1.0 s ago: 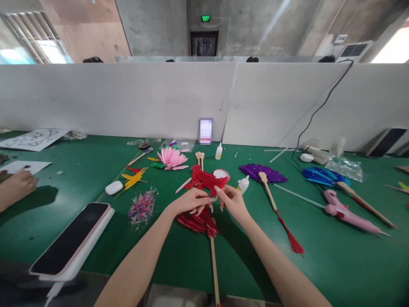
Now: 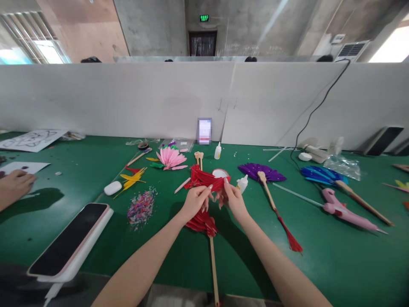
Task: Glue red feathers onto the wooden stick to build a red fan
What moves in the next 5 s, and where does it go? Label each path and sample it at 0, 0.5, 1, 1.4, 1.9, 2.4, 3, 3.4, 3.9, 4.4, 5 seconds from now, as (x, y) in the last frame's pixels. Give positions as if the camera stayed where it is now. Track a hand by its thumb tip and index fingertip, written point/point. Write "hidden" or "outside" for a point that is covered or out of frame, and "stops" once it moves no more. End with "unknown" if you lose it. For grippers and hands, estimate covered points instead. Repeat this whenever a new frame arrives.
right hand: (224, 181)/(219, 194) (220, 183)/(218, 191) (217, 186)/(216, 189) (221, 184)/(217, 187) (218, 185)/(215, 187) (219, 185)/(216, 186) (219, 185)/(216, 185) (225, 182)/(222, 179) stops

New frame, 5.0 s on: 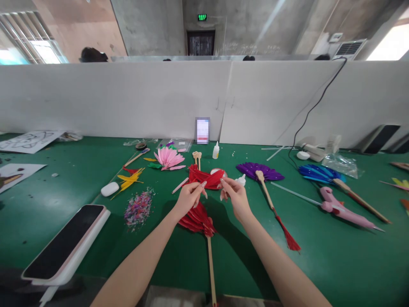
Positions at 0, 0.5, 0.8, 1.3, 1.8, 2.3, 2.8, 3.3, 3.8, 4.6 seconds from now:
red feather: hidden hidden hidden hidden hidden hidden hidden (207, 174) (178, 169) (177, 162)
left hand: (205, 185)/(205, 196) (204, 185)/(205, 196) (205, 185)/(205, 196) (205, 186)/(206, 197) (207, 187)/(208, 197) (212, 193)/(213, 196) (208, 187)/(211, 193) (201, 182)/(202, 194) (188, 176)/(195, 182) (182, 172)/(187, 175)
right hand: (222, 181)/(221, 180) (224, 180)/(221, 179) (223, 181)/(220, 179) (223, 181)/(221, 180) (230, 178)/(225, 182) (224, 179)/(223, 192) (223, 182)/(220, 192) (217, 186)/(214, 196) (217, 186)/(213, 197) (216, 184)/(214, 194)

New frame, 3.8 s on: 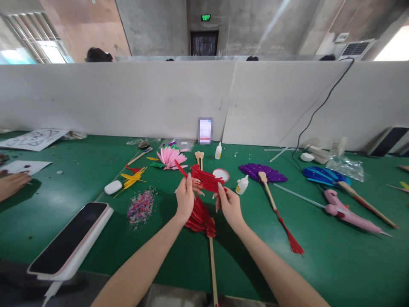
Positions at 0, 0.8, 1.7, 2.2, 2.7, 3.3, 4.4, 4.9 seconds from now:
left hand: (191, 175)/(197, 182) (185, 172)/(189, 175) (207, 186)/(208, 194) (207, 185)/(205, 188) (205, 185)/(205, 190) (205, 185)/(207, 189) (205, 184)/(206, 192) (207, 185)/(206, 193)

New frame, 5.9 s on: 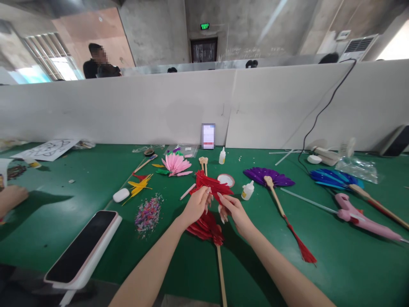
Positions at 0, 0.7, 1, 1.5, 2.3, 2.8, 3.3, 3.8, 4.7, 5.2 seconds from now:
right hand: (220, 195)/(220, 208) (221, 195)/(220, 205) (221, 196)/(219, 204) (222, 195)/(222, 205) (223, 195)/(232, 210) (223, 195)/(231, 209) (222, 194)/(224, 207) (221, 194)/(222, 207) (217, 197)/(217, 207) (215, 202)/(214, 207)

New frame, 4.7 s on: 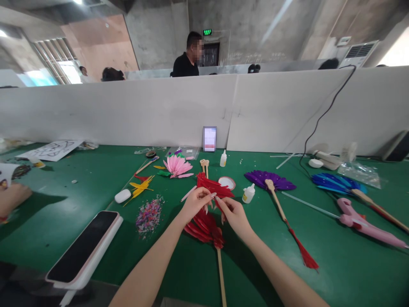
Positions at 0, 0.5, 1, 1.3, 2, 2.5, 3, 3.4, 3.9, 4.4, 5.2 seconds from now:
red feather: (219, 201) (219, 204) (219, 204) (219, 206) (219, 203) (222, 206) (224, 209) (221, 211) (217, 210) (216, 213) (217, 216)
left hand: (215, 195)/(212, 198) (215, 196)/(211, 200) (213, 194)/(212, 200) (213, 194)/(209, 202) (205, 188)/(204, 196) (196, 184)/(195, 191) (173, 200)/(171, 197) (211, 206)/(211, 207) (208, 205)/(209, 209) (206, 202)/(205, 209) (209, 207)/(204, 210)
right hand: (218, 200)/(218, 209) (216, 204)/(215, 210) (216, 205)/(214, 210) (215, 206)/(216, 213) (215, 203)/(219, 212) (219, 200)/(218, 209) (220, 201)/(220, 211) (216, 206)/(217, 214) (216, 207)/(218, 216) (210, 213)/(208, 209) (215, 214)/(208, 208)

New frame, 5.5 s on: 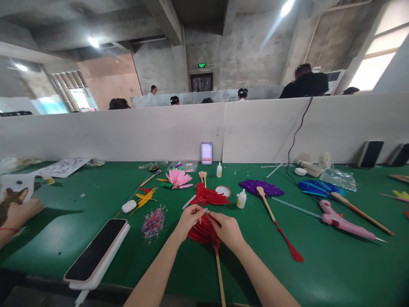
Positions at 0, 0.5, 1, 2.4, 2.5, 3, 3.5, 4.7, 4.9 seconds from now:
red feather: (214, 220) (214, 220) (215, 221) (223, 216) stops
right hand: (213, 219)/(206, 214) (212, 219)/(206, 215) (212, 220)/(206, 218) (215, 212)/(212, 219) (215, 212)/(213, 221) (215, 213)/(217, 226) stops

